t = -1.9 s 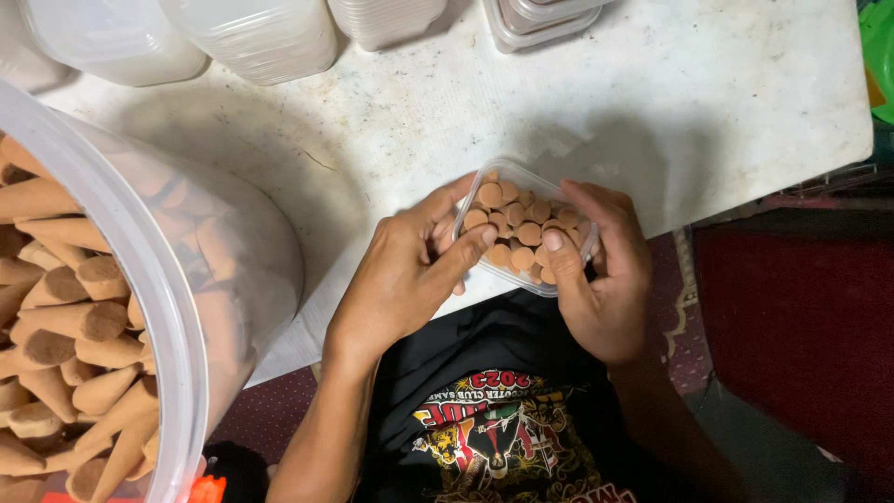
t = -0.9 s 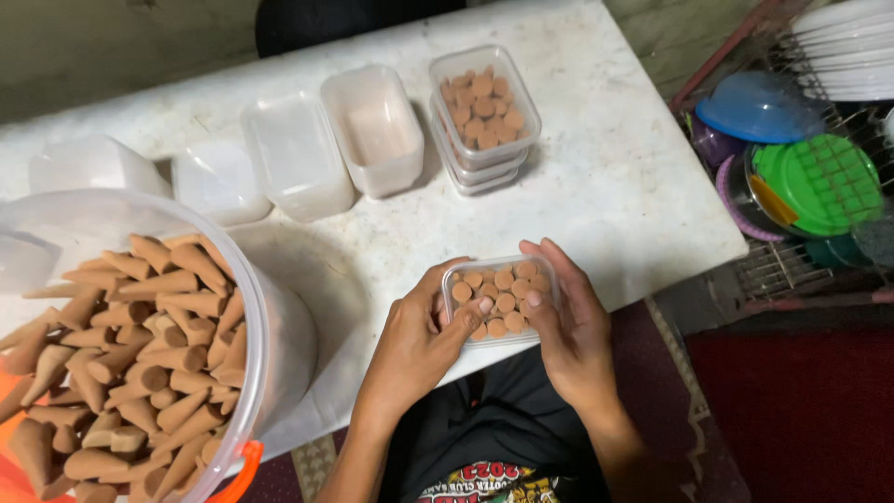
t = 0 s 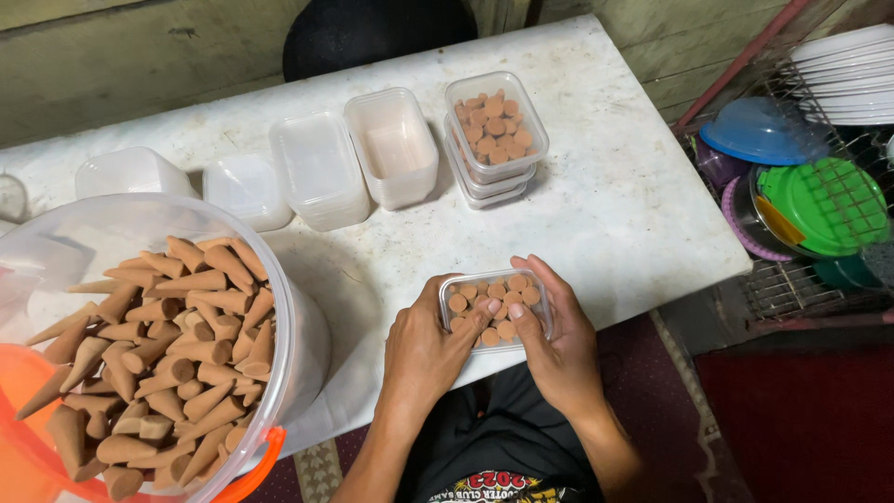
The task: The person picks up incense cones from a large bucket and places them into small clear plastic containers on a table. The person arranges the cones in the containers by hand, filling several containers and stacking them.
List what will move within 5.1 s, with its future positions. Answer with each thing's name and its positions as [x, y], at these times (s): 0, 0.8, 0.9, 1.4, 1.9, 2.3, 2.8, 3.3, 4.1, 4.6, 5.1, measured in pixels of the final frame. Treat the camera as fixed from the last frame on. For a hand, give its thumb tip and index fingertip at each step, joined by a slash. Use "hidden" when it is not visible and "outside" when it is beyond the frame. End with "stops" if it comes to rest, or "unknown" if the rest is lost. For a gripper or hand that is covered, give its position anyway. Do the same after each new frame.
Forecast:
small clear plastic container of incense cones: [494, 310] [500, 307] [499, 308] [497, 308] [495, 310] [486, 314] [489, 315] [478, 324] [436, 299] [438, 300] [430, 311]
left hand: [495, 300]/[471, 290] [479, 321]/[464, 272] [474, 318]/[464, 271] [471, 317]/[463, 272] [462, 323]/[454, 273] [446, 319]/[438, 273] [448, 329]/[440, 283] [431, 344]/[431, 307] [417, 294]/[404, 260] [432, 315]/[400, 269] [385, 383]/[366, 318]
right hand: [516, 307]/[528, 261] [523, 290]/[526, 254] [521, 290]/[524, 256] [518, 294]/[522, 248] [532, 306]/[529, 253] [524, 322]/[525, 258] [511, 327]/[523, 261] [500, 278]/[470, 264] [469, 285]/[459, 244] [470, 311]/[462, 270] [442, 306]/[440, 268]

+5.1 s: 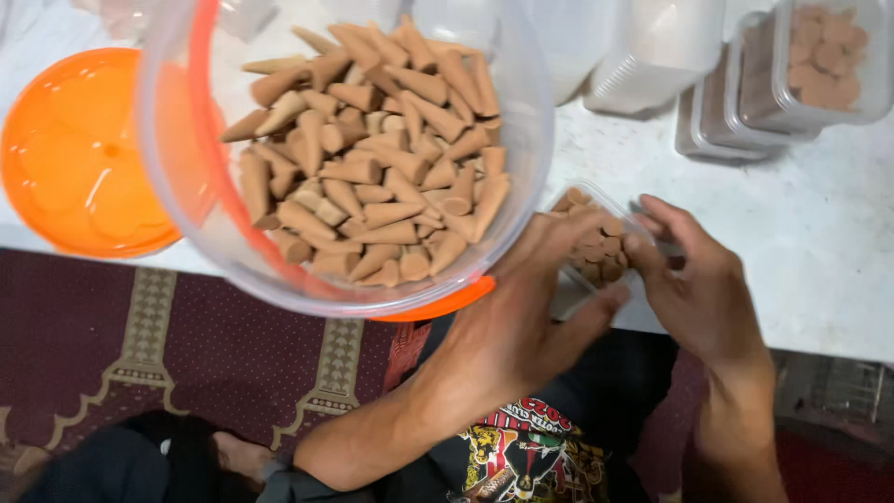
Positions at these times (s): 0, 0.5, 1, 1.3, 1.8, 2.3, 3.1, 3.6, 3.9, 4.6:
small clear plastic container of incense cones: [592, 240] [539, 280] [539, 280] [539, 280] [539, 280] [539, 280] [581, 248] [592, 266] [593, 275] [594, 285]
brown incense cone: [353, 170] hidden hidden hidden [375, 166] [566, 188] [642, 275] [673, 271] [664, 273] [636, 289]
left hand: [617, 297]/[618, 218] [250, 55]/[276, 23] outside outside outside [364, 182]/[417, 124] [579, 232]/[568, 196] [586, 275]/[563, 228] [596, 286]/[583, 235] [584, 254]/[584, 223]
right hand: [633, 242]/[642, 201] [441, 108]/[413, 95] [393, 138]/[416, 162] [317, 179]/[280, 161] [299, 159]/[264, 138] [552, 208]/[529, 150] [683, 280]/[674, 259] [718, 277]/[716, 250] [707, 276]/[711, 255] [693, 290]/[693, 272]

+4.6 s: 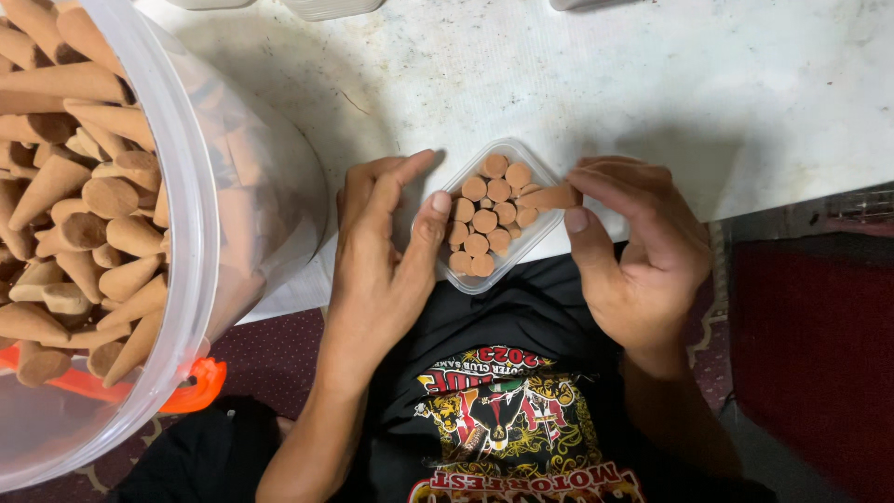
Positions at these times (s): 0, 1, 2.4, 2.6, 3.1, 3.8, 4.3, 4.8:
small clear plastic container of incense cones: [492, 217] [493, 240] [498, 248] [501, 247] [511, 244] [509, 239] [511, 240] [503, 240]
brown incense cone: [553, 197] [541, 233] [510, 231] [549, 234] [543, 230] [516, 218] [506, 217] [505, 215]
left hand: [435, 201]/[433, 156] [468, 235]/[462, 187] [458, 236]/[464, 189] [459, 235]/[465, 191] [465, 248]/[456, 210] [480, 223]/[486, 168] [481, 218]/[489, 171] [465, 225]/[485, 161]
right hand: [577, 204]/[577, 178] [562, 247]/[563, 231] [527, 239]/[521, 226] [561, 242]/[570, 225] [558, 239]/[559, 217] [520, 233]/[514, 197] [531, 236]/[488, 203] [564, 229]/[559, 177]

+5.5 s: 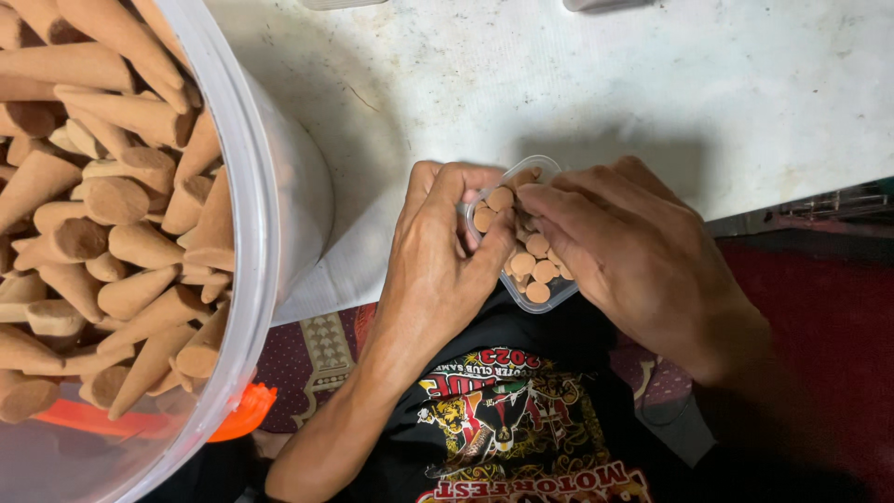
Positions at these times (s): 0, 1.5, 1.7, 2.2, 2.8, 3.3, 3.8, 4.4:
small clear plastic container of incense cones: [525, 235] [536, 236] [531, 238] [523, 238] [520, 237] [525, 238] [537, 230] [557, 222]
brown incense cone: [528, 212] [558, 218] [570, 212] [526, 251] [524, 249] [531, 247] [539, 252] [568, 240]
left hand: [502, 218]/[506, 183] [505, 206]/[526, 189] [508, 215]/[518, 188] [484, 238]/[516, 185] [488, 241]/[506, 194] [491, 242]/[506, 196] [499, 249]/[508, 199] [521, 260]/[528, 218]
right hand: [541, 227]/[524, 191] [580, 231]/[552, 189] [598, 233]/[581, 192] [524, 273]/[529, 259] [514, 276]/[538, 253] [527, 271]/[543, 252] [544, 265]/[531, 234] [577, 271]/[580, 229]

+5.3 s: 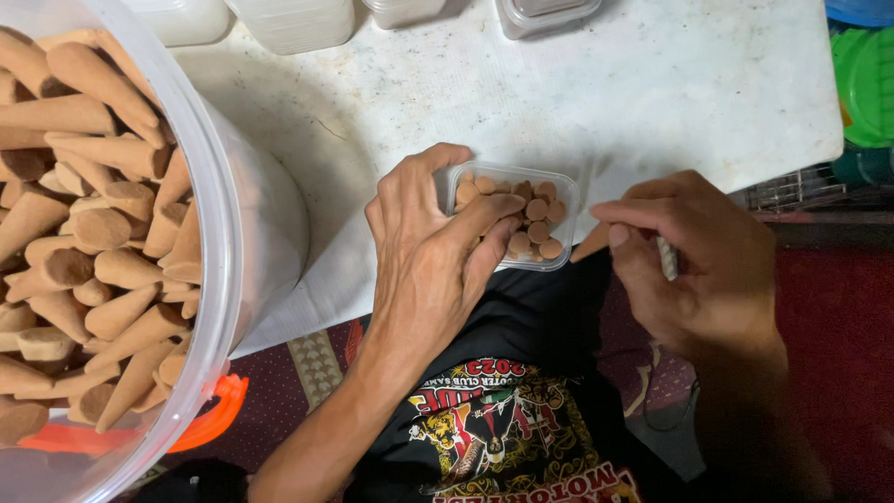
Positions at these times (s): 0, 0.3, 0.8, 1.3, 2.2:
brown incense cone: [592, 242] [552, 249] [570, 215] [558, 224] [554, 206]
left hand: [506, 223]/[520, 203] [525, 213]/[534, 212] [548, 242]/[546, 222] [542, 239]/[544, 217] [530, 192]/[514, 158]
right hand: [618, 228]/[597, 210] [595, 275]/[548, 247] [586, 221]/[580, 202] [565, 235]/[558, 215] [557, 202]/[546, 171]

